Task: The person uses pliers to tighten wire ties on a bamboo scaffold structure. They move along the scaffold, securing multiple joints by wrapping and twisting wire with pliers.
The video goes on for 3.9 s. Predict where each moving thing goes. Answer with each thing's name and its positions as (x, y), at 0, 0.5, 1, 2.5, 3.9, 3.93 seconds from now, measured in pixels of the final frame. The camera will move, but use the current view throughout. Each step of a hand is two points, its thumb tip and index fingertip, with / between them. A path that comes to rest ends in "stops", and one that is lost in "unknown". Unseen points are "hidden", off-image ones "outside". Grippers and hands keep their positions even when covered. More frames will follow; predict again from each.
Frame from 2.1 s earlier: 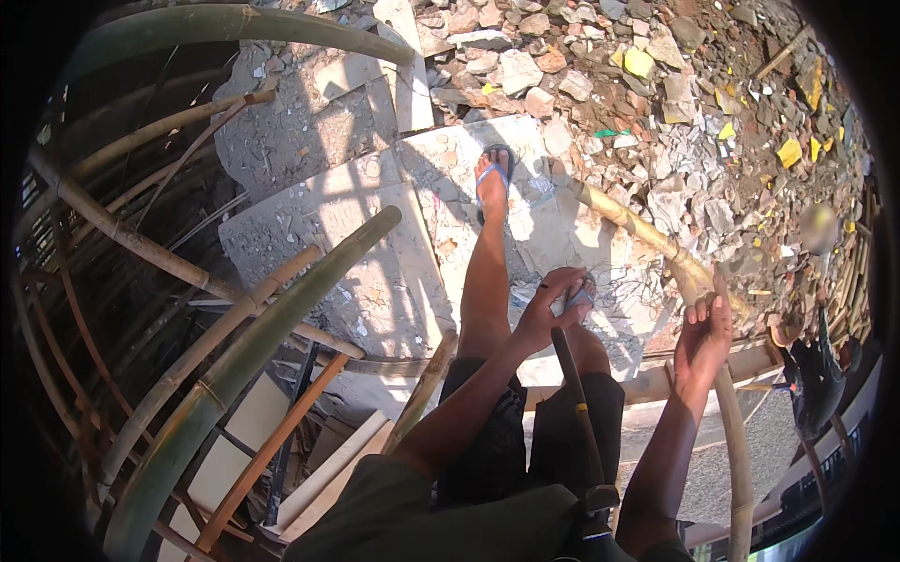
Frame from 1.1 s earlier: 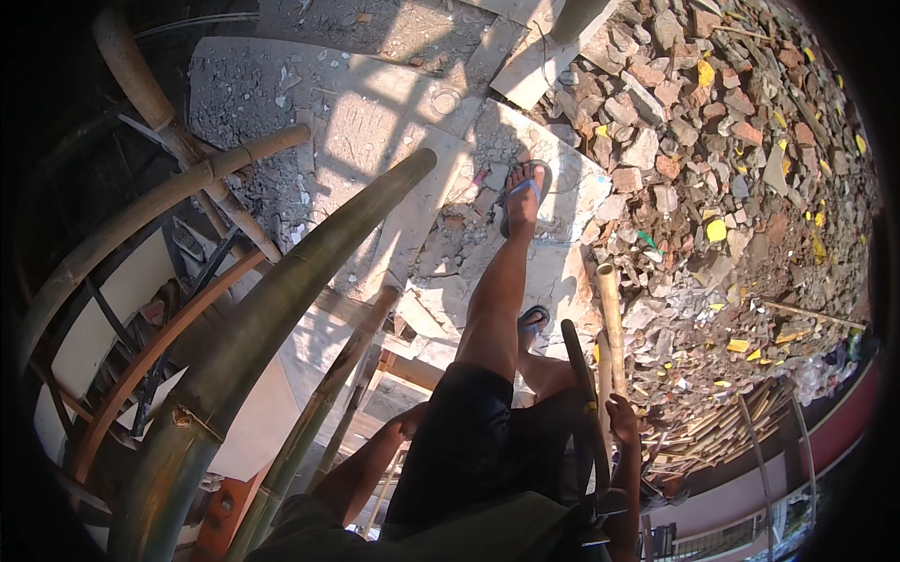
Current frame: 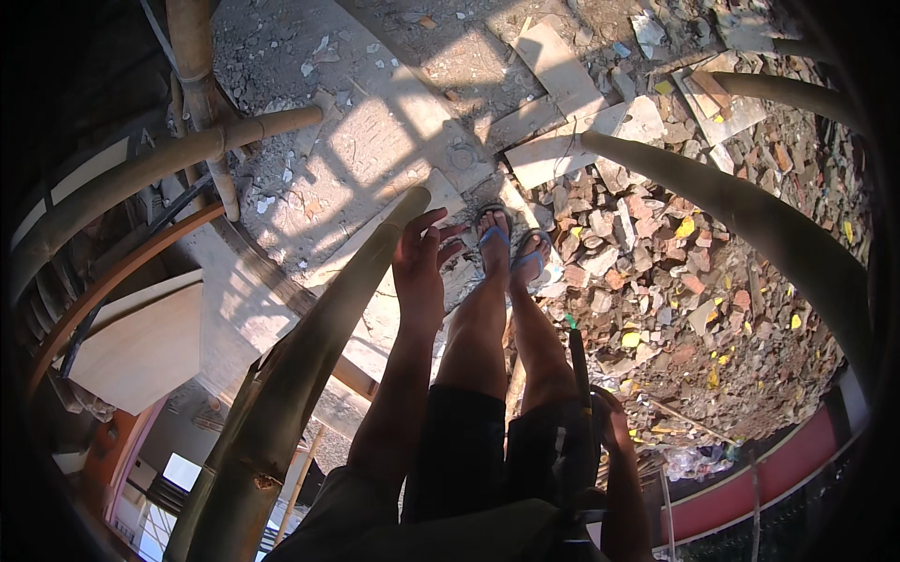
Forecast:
right hand: (597, 399)/(591, 387) (738, 241)/(744, 237) (684, 246)/(678, 249) (605, 162)/(599, 177) (539, 175)/(541, 187) (535, 174)/(537, 184)

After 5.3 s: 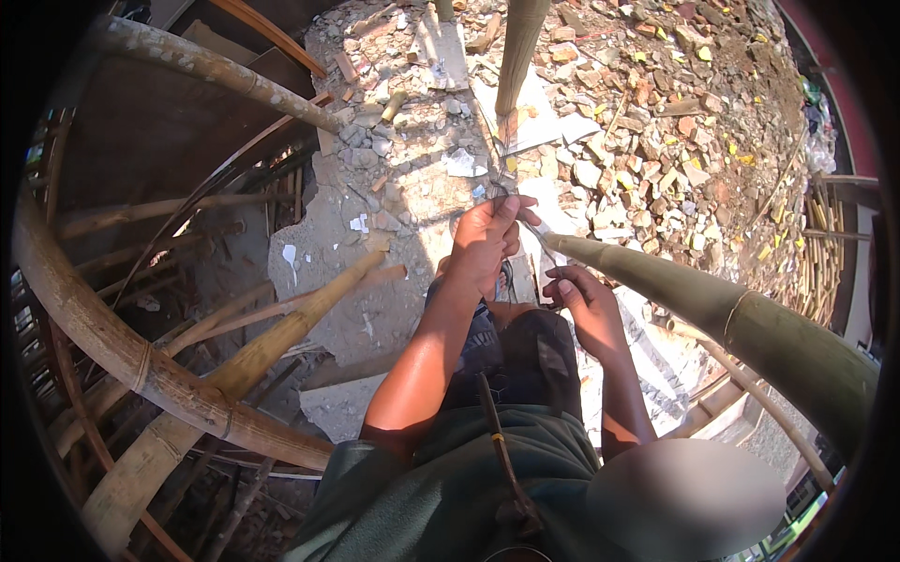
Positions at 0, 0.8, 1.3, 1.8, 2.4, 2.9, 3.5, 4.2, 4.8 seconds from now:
thin dark tie wire: (523, 222) (540, 209) (592, 137) (593, 133) (582, 167) (596, 219) (594, 328) (593, 345) (614, 356)
left hand: (513, 200)/(532, 205) (524, 213)/(530, 239) (582, 106)/(583, 133) (559, 92)/(566, 93) (587, 106)/(606, 120) (597, 182)/(588, 180) (595, 316)/(594, 317) (588, 331)/(585, 324) (614, 352)/(611, 339)
right hand: (563, 278)/(553, 274) (581, 255)/(573, 263) (596, 181)/(590, 183) (619, 202)/(585, 215) (577, 195)/(557, 202) (609, 267)/(592, 271) (595, 355)/(580, 343) (584, 372)/(550, 375) (599, 382)/(587, 375)

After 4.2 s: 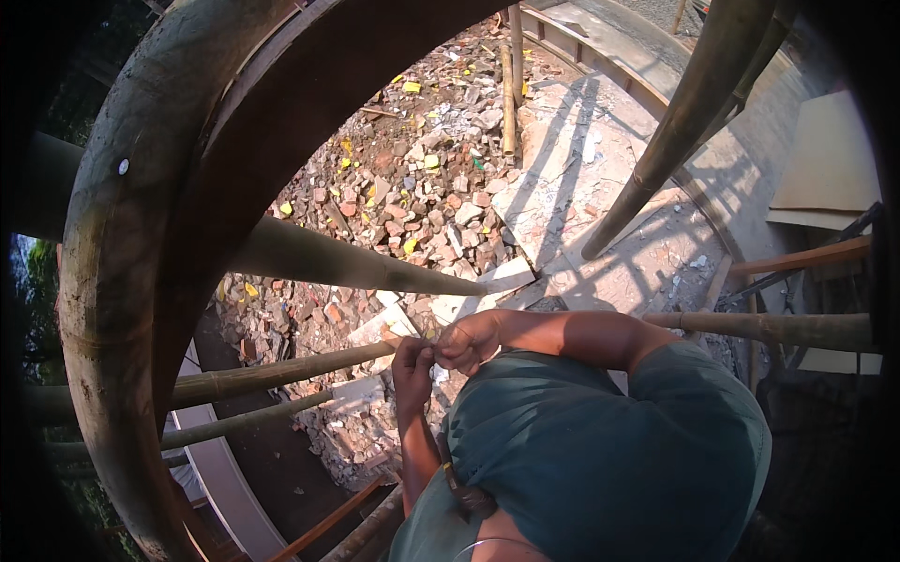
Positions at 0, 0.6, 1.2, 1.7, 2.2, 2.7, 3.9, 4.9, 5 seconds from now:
thin dark tie wire: (432, 347) (453, 311) (496, 278) (474, 286) (471, 238) (501, 236) (536, 215) (524, 216) (518, 220)
left hand: (429, 349)/(430, 348) (449, 314)/(446, 315) (488, 266)/(490, 284) (448, 243)/(454, 249) (439, 192)/(449, 199) (450, 190)/(467, 192) (425, 199)/(457, 206) (503, 234)/(500, 267) (496, 248)/(496, 277)
right hand: (441, 353)/(447, 372) (473, 315)/(476, 320) (520, 276)/(515, 287) (505, 263)/(498, 283) (476, 258)/(470, 245) (524, 258)/(516, 251) (578, 223)/(569, 223) (533, 180)/(524, 190) (534, 183)/(528, 193)

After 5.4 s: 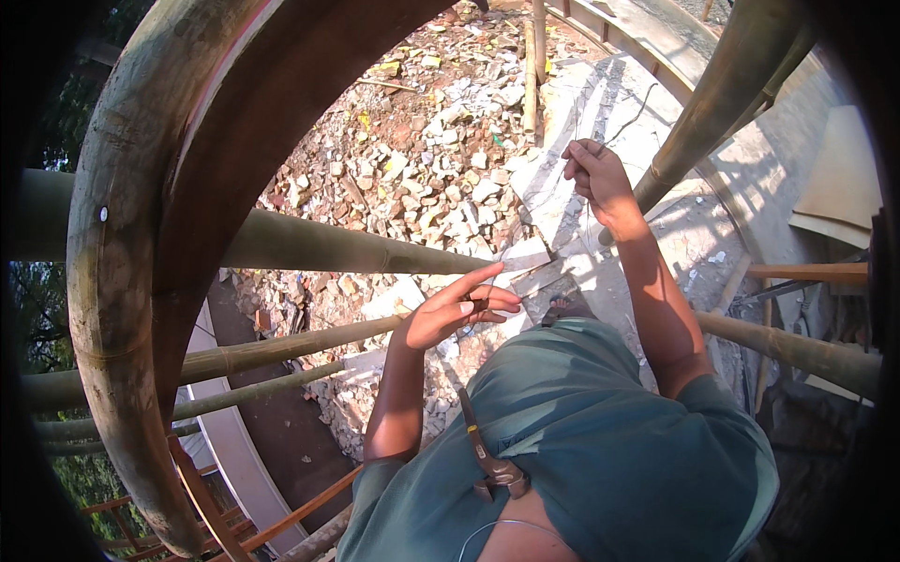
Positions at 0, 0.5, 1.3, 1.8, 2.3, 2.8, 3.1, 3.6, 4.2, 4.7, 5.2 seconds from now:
metal pincer pliers with yellow band: (478, 444) (478, 444) (478, 444) (478, 444) (478, 444) (478, 444) (478, 444) (478, 444) (496, 434) (508, 307) (552, 292)
thin dark tie wire: (568, 200) (544, 190) (490, 201) (488, 236) (509, 225) (510, 236) (503, 255) (481, 272) (449, 290) (459, 294) (449, 267)
left hand: (469, 299)/(507, 270) (340, 293)/(395, 199) (449, 199)/(465, 185) (448, 211)/(469, 198) (479, 214)/(504, 237) (514, 244)/(526, 262) (511, 261)/(518, 276) (472, 259)/(482, 283) (451, 297)/(463, 319) (460, 296)/(468, 314) (447, 269)/(460, 285)
right hand: (573, 143)/(567, 156) (550, 187)/(546, 196) (537, 215)/(529, 216) (508, 250)/(501, 248) (530, 229)/(519, 216) (518, 230)/(503, 215) (506, 238)/(495, 236) (507, 295)/(478, 251) (548, 463)/(507, 453) (570, 167)/(501, 188) (552, 265)/(547, 263)

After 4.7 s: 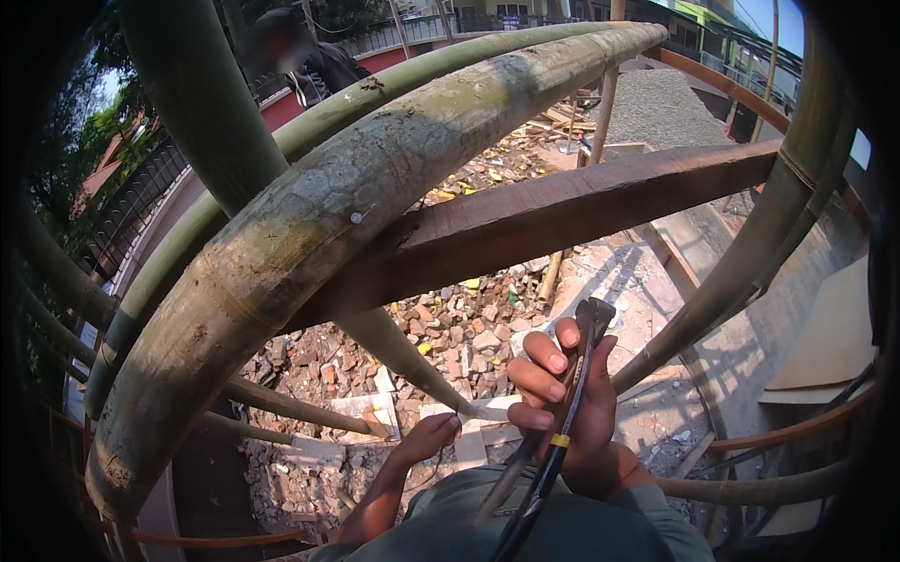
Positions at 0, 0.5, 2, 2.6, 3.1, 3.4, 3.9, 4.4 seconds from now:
metal pincer pliers with yellow band: (560, 407) (538, 432) (514, 394) (537, 403) (509, 419) (511, 418) (511, 396) (507, 398)
thin dark tie wire: (456, 417) (458, 391) (496, 415) (482, 381) (471, 411) stops
left hand: (457, 419)/(458, 436) (456, 393)/(461, 409) (493, 416)/(499, 433) (477, 390)/(474, 395) (467, 413)/(454, 424) (465, 419)/(453, 429) (465, 415)/(456, 427) (470, 418)/(459, 425)
right hand: (611, 334)/(576, 337) (545, 413)/(539, 411) (500, 405)/(497, 398) (535, 412)/(527, 397) (544, 437)/(518, 425) (551, 432)/(520, 418) (552, 404)/(519, 392) (545, 405)/(517, 394)

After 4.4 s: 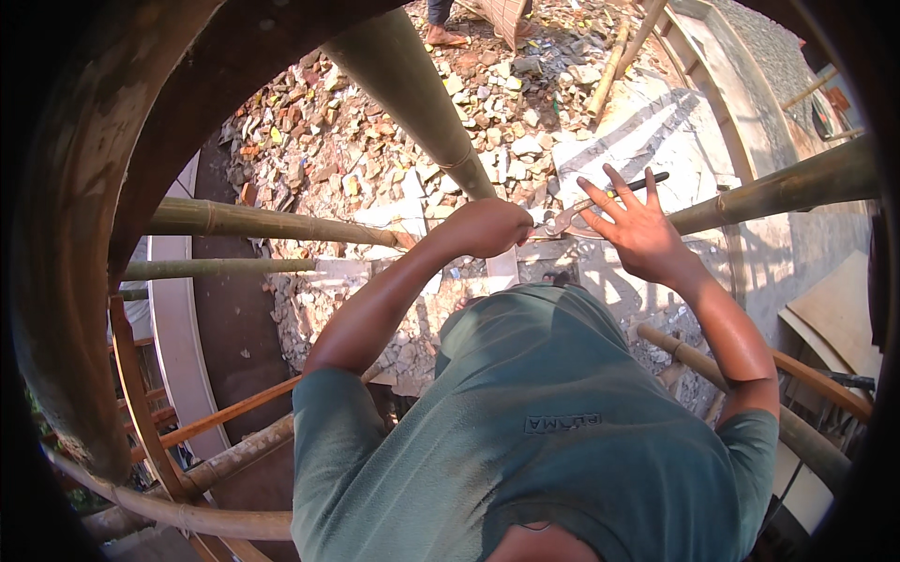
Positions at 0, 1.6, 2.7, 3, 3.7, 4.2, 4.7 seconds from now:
metal pincer pliers with yellow band: (588, 215) (570, 312) (575, 235) (571, 236) (571, 281) (554, 284) (561, 227)
thin dark tie wire: (537, 225) (518, 278) (522, 248) (518, 245) (519, 262) (496, 254) (509, 243)
left hand: (531, 233)/(516, 240) (495, 274)/(506, 274) (515, 247)/(508, 272) (514, 244)/(508, 266) (514, 269)/(507, 269) (489, 260)/(483, 260) (499, 239)/(493, 268)
right hand: (622, 232)/(591, 211) (567, 297)/(565, 319) (606, 258)/(581, 235) (601, 253)/(580, 236) (579, 297)/(600, 312) (559, 292)/(534, 298) (586, 238)/(557, 207)

